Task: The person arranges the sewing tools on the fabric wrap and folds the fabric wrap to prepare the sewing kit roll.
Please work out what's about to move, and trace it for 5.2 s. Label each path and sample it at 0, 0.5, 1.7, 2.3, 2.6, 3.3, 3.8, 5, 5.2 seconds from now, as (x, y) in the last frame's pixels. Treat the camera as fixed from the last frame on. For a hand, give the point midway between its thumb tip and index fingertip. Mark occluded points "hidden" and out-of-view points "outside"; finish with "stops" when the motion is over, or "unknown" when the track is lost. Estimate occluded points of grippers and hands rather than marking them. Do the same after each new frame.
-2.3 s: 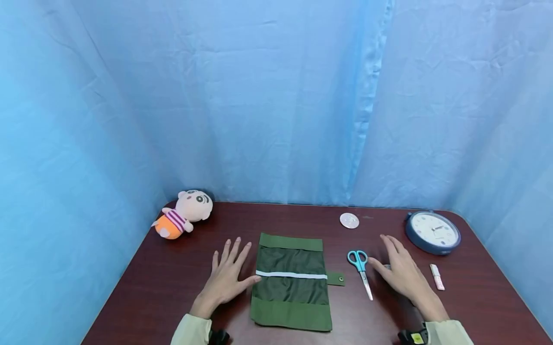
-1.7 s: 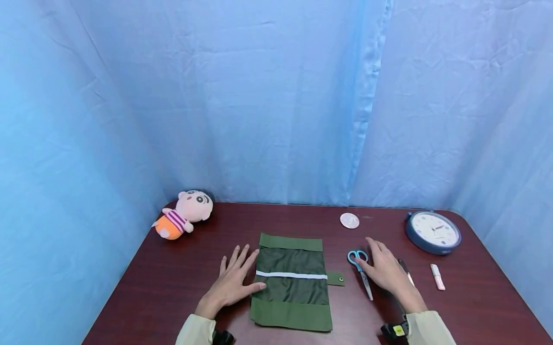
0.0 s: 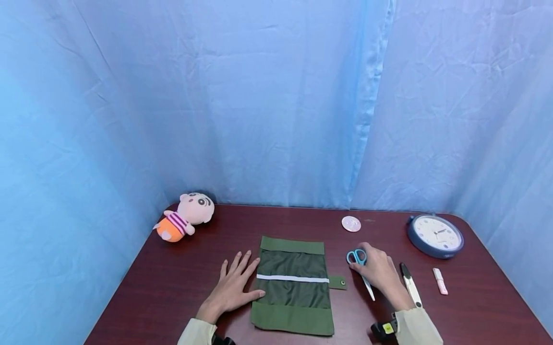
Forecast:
blue-handled scissors: (362, 272) (360, 270) (338, 253) (318, 248) (306, 247) (284, 247) (276, 248) (276, 270) (275, 273)
right hand: (358, 255) (354, 253) (341, 236) (323, 232) (311, 230) (290, 232) (283, 233) (280, 254) (280, 257)

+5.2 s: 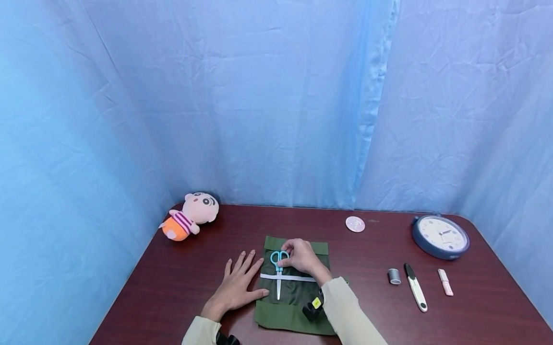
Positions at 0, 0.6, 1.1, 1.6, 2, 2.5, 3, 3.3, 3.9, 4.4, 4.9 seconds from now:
right hand: (283, 257) (284, 261) (284, 266) (285, 265) (284, 260) (299, 248) (325, 247) (340, 248) (374, 249) (394, 253) (408, 262)

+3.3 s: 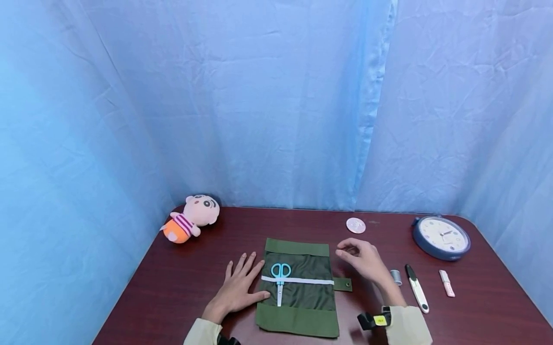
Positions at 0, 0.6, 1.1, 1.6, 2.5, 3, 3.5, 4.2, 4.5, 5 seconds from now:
gray thread spool: (396, 277) (396, 277) (396, 277) (396, 277) (395, 277) (392, 277) (393, 272) (393, 269) (392, 270) (381, 268)
right hand: (340, 249) (374, 250) (395, 254) (409, 263) (400, 275) (397, 278) (396, 273) (395, 269) (393, 270) (386, 265)

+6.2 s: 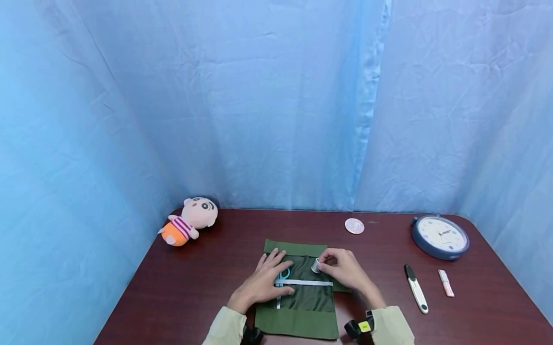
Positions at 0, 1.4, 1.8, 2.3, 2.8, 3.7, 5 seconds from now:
gray thread spool: (317, 266) (295, 274) stops
right hand: (322, 264) (296, 270) stops

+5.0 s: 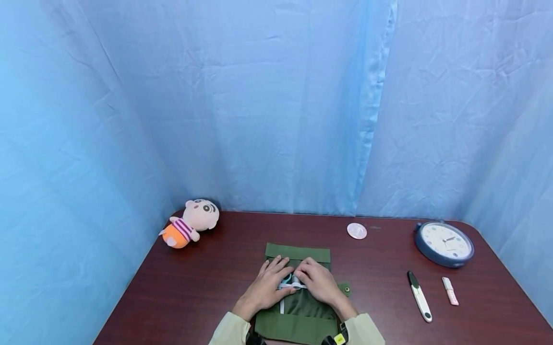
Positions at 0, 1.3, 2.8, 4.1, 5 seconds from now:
right hand: (298, 273) (298, 275) (301, 278) (327, 264) (366, 273)

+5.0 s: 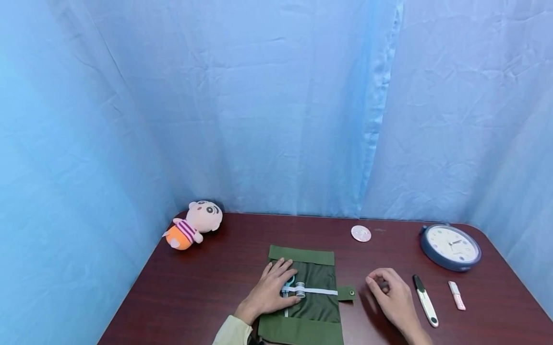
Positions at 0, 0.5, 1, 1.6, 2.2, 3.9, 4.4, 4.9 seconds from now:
black and white thread snips: (425, 300) (425, 300) (425, 300) (425, 300) (425, 300) (432, 300) (438, 300) (443, 298)
right hand: (371, 277) (401, 287) (417, 293) (439, 309) (438, 320) (454, 312) (460, 306) (468, 303)

